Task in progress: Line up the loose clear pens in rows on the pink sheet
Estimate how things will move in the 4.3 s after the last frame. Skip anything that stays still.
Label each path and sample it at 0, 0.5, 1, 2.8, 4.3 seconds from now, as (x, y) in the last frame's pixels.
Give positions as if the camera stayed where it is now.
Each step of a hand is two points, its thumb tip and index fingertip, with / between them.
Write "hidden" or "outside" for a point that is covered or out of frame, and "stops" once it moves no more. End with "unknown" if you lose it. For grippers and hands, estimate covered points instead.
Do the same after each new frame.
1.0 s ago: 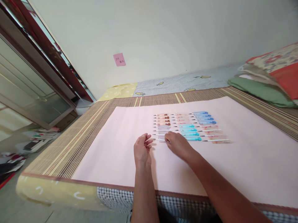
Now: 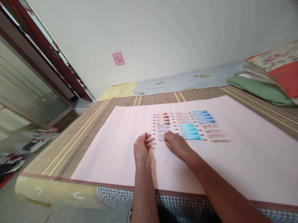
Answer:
right hand: (168, 140)/(167, 143) (176, 140)/(175, 140) (175, 140)/(173, 142) outside/(208, 220) outside/(202, 217)

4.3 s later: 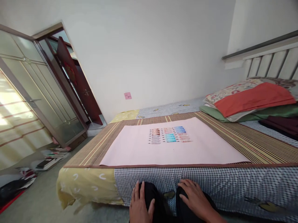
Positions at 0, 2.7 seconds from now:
left hand: (149, 200)/(143, 183) (138, 177)/(140, 177)
right hand: (183, 195)/(177, 186) (183, 192)/(183, 182)

